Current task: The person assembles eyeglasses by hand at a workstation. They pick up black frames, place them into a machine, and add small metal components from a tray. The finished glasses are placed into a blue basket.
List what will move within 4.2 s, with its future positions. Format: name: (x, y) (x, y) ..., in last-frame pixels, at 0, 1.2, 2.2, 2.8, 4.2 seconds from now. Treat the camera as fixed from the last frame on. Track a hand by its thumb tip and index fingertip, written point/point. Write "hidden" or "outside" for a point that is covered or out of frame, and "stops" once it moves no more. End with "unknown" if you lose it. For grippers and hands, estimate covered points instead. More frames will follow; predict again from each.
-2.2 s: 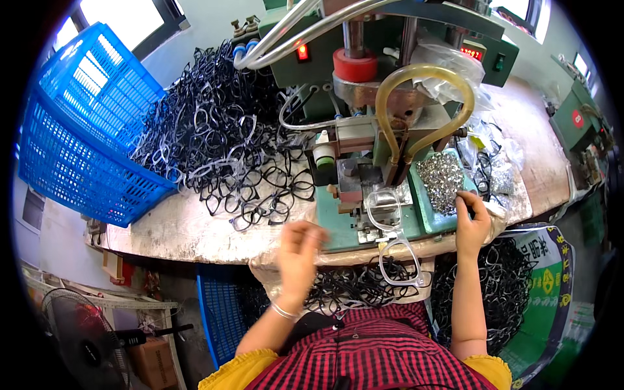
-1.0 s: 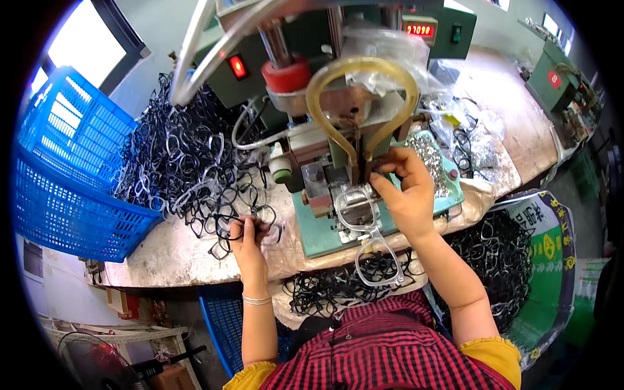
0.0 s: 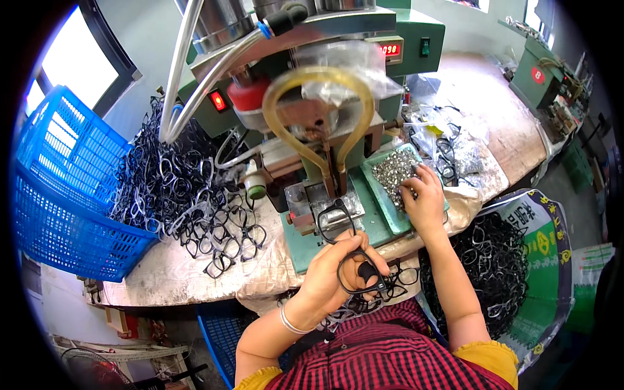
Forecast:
black eyeglass frame: (251, 237) (249, 235) (234, 197) (350, 253) (352, 251)
left hand: (355, 232)/(362, 244) (248, 226)/(243, 229) (217, 207)/(223, 187) (355, 257)/(358, 248) (191, 208)/(194, 191)
right hand: (403, 188)/(405, 184) (426, 197)/(426, 192) (338, 199)/(346, 168) (399, 193)/(402, 185) (388, 191)/(383, 182)

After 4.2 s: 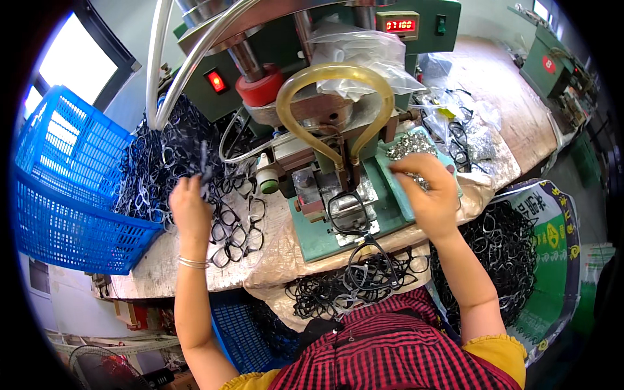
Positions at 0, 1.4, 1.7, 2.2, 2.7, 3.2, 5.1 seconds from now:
black eyeglass frame: (203, 174) (154, 257) (208, 189) (237, 244) (355, 244) (358, 239) (416, 222)
clear eyeglass frame: hidden (203, 265) (358, 252) (358, 215) (366, 240) (375, 239) (381, 219)
clear eyeglass frame: hidden (189, 255) (281, 203) (307, 224) (362, 266) (361, 276) (408, 263)
left hand: (194, 196)/(197, 179) (137, 269)/(132, 257) (205, 204)/(202, 166) (230, 249)/(232, 230) (357, 253)/(368, 242) (339, 275)/(310, 247) (370, 278)/(373, 280)
right hand: (401, 176)/(396, 167) (350, 183)/(366, 143) (347, 186)/(363, 143) (361, 203)/(369, 154) (445, 172)/(448, 156) (421, 174)/(424, 170) (409, 169)/(410, 154)

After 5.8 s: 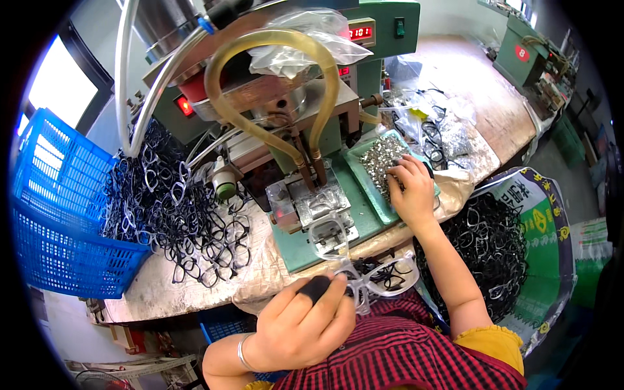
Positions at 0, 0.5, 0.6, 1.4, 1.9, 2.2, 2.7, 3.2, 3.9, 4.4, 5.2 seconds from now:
clear eyeglass frame: (341, 261) (338, 239) (336, 243) (338, 243) (338, 243) (338, 243) (338, 243) hidden hidden hidden hidden
clear eyeglass frame: (375, 280) (375, 256) (374, 252) (317, 282) (329, 335) (314, 307) (190, 241) (334, 250) stops
black eyeglass frame: hidden hidden hidden hidden hidden hidden hidden hidden hidden (213, 235) (190, 229)
left hand: (339, 305)/(337, 300) (339, 292)/(344, 278) (339, 292)/(348, 277) (290, 260)/(287, 251) (333, 320)/(342, 309) (307, 300)/(321, 298) (180, 212)/(211, 190) (340, 219)/(358, 237) (204, 266)/(202, 266) (214, 228)/(213, 229) (193, 229)/(198, 213)
right hand: (393, 176)/(393, 173) (405, 157)/(403, 154) (405, 159)/(402, 155) (378, 162)/(377, 155) (381, 193)/(380, 186) (333, 187)/(336, 166) (320, 197)/(325, 163) (385, 177)/(388, 170) (392, 155)/(391, 149) (427, 187)/(426, 180) (323, 193)/(327, 159)

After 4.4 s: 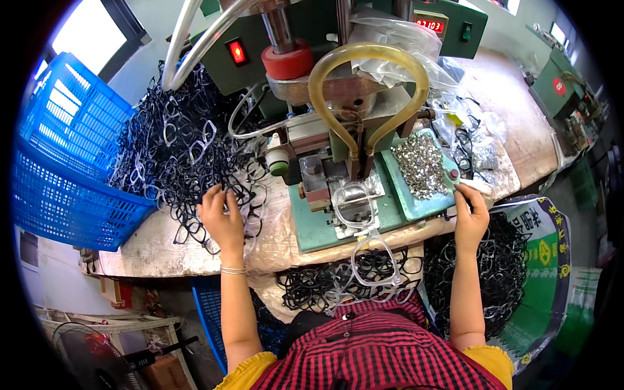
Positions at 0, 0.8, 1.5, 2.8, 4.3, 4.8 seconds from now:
black eyeglass frame: (226, 200) (209, 190) (368, 228) (364, 233) hidden hidden
clear eyeglass frame: hidden hidden hidden (235, 198) (370, 233) (367, 233)
left hand: (230, 193)/(228, 194) (217, 189)/(225, 173) (357, 247)/(372, 235) (228, 201)/(229, 200) (357, 253)/(367, 236) (256, 206)/(247, 197)
right hand: (454, 193)/(454, 186) (360, 176)/(370, 143) (418, 176)/(421, 170) (423, 188)/(421, 180) (408, 166)/(410, 160) (415, 151)/(414, 143)

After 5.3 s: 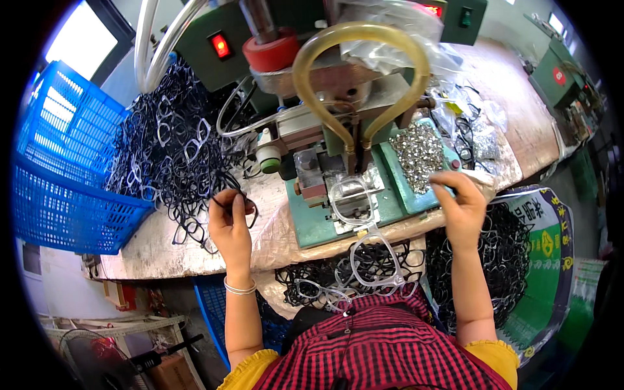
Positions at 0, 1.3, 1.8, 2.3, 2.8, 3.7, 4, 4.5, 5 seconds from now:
black eyeglass frame: (234, 200) (371, 228) (365, 230) (365, 230) (365, 230) hidden hidden hidden hidden
clear eyeglass frame: hidden hidden hidden hidden (230, 188) (366, 233) stops
bunch of black and clear eyeglass frames: (348, 278) (348, 278) (348, 278) (348, 278) (348, 278) (348, 278) (348, 278) (360, 282) (465, 293)
left hand: (239, 198)/(238, 193) (367, 240)/(375, 229) (230, 253)/(228, 248) (212, 232)/(214, 223) (228, 191)/(223, 178) (369, 211)/(380, 233) (361, 208)/(377, 225) (346, 290)/(329, 260) (466, 284)/(474, 261)
right hand: (435, 187)/(434, 177) (422, 167)/(426, 162) (449, 157)/(445, 147) (421, 153)/(421, 145) (381, 162)/(385, 139) (413, 162)/(417, 151) (413, 159)/(416, 157) (433, 162)/(432, 153) (473, 176)/(472, 166)

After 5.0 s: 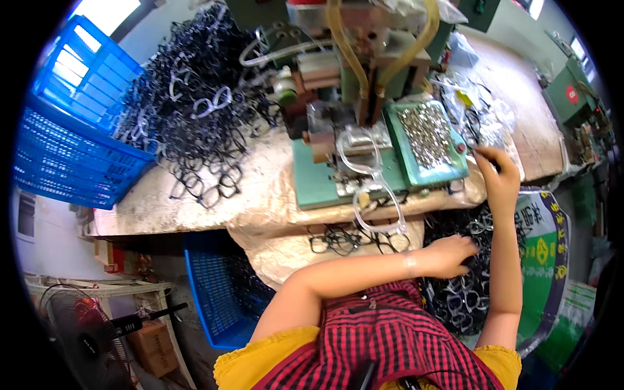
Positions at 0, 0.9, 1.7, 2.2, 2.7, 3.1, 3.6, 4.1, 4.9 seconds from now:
black eyeglass frame: hidden (229, 175) (237, 172) (326, 218) (366, 184) (367, 186) (367, 186) (367, 186) hidden
black eyeglass frame: hidden hidden hidden hidden hidden (239, 148) (231, 159) (251, 162) (368, 197)
left hand: (460, 273)/(470, 251) (220, 175)/(228, 164) (235, 173)/(234, 167) (318, 192)/(332, 210) (369, 168)/(381, 185) (256, 207)/(260, 202) (234, 181)/(226, 177) (251, 161)/(245, 162) (352, 179)/(356, 174)
right hand: (478, 159)/(477, 150) (373, 131)/(385, 98) (432, 156)/(438, 149) (431, 148)/(436, 143) (419, 125)/(421, 123) (435, 131)/(438, 126) (430, 132)/(430, 125) (401, 132)/(400, 122) (398, 140)/(402, 117)

